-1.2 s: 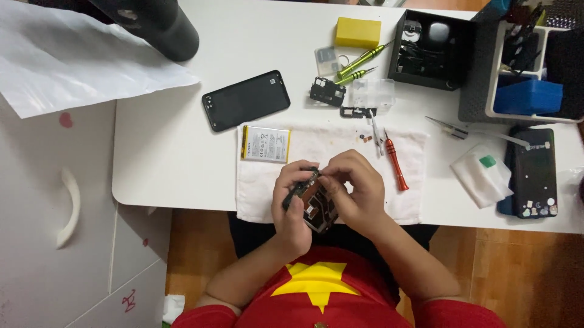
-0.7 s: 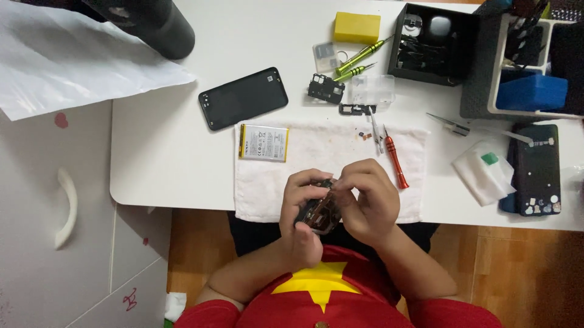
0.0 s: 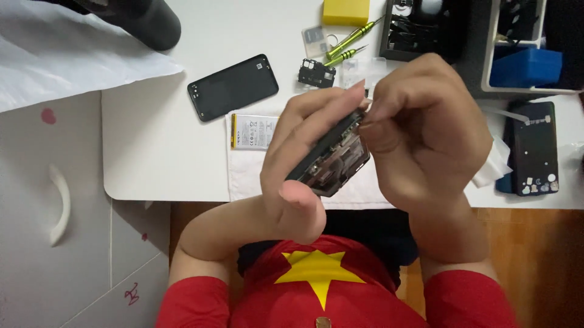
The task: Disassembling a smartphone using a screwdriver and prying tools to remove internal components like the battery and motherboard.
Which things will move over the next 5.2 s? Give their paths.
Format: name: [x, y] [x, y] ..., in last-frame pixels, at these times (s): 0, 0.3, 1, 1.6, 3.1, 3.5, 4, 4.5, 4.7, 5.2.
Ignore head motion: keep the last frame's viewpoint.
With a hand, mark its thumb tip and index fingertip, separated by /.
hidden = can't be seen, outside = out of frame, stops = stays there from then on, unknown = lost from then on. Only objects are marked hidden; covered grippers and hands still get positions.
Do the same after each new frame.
opened smartphone chassis with exposed circuit board: [330, 155] [330, 153] [326, 157] [323, 156] [319, 159] [319, 160] [320, 161] [322, 163] stops
left hand: [284, 197]/[352, 96] [284, 161]/[337, 95] [279, 125]/[316, 98] [276, 127]/[307, 102] [322, 135]/[312, 111] [321, 137]/[311, 112] [324, 143]/[315, 117] [327, 150]/[319, 123] [331, 153]/[323, 125] [336, 157]/[330, 131]
right hand: [365, 111]/[378, 114] [351, 108]/[357, 112] [332, 112]/[333, 118] [324, 119]/[328, 116] [336, 123]/[335, 132] [337, 124]/[335, 133] [340, 128]/[334, 135] [338, 141]/[335, 140] [339, 143]/[338, 144] [343, 142]/[344, 149]

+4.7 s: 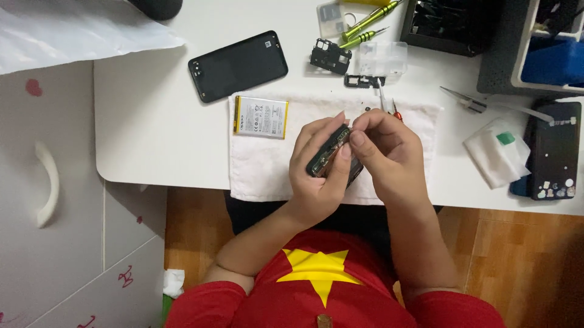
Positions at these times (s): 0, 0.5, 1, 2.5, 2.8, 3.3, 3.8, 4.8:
opened smartphone chassis with exposed circuit board: [335, 157] [336, 158] [332, 159] [345, 168] [345, 168] [345, 168] [340, 158] [356, 126]
silver phone battery with yellow edges: [261, 117] [261, 117] [261, 117] [261, 117] [270, 115] [253, 65] [241, 55] [241, 55]
left hand: [343, 146]/[337, 115] [349, 151]/[345, 122] [341, 143]/[337, 114] [285, 139]/[288, 99] [286, 132]/[284, 89] [268, 85]/[258, 35] [286, 79]/[291, 43] [318, 150]/[333, 100]
right hand: [351, 135]/[351, 136] [357, 134]/[356, 142] [386, 125]/[383, 134] [421, 74]/[414, 68] [427, 62]/[421, 57] [386, 110]/[384, 91] [332, 180]/[337, 111] [358, 154]/[358, 105]

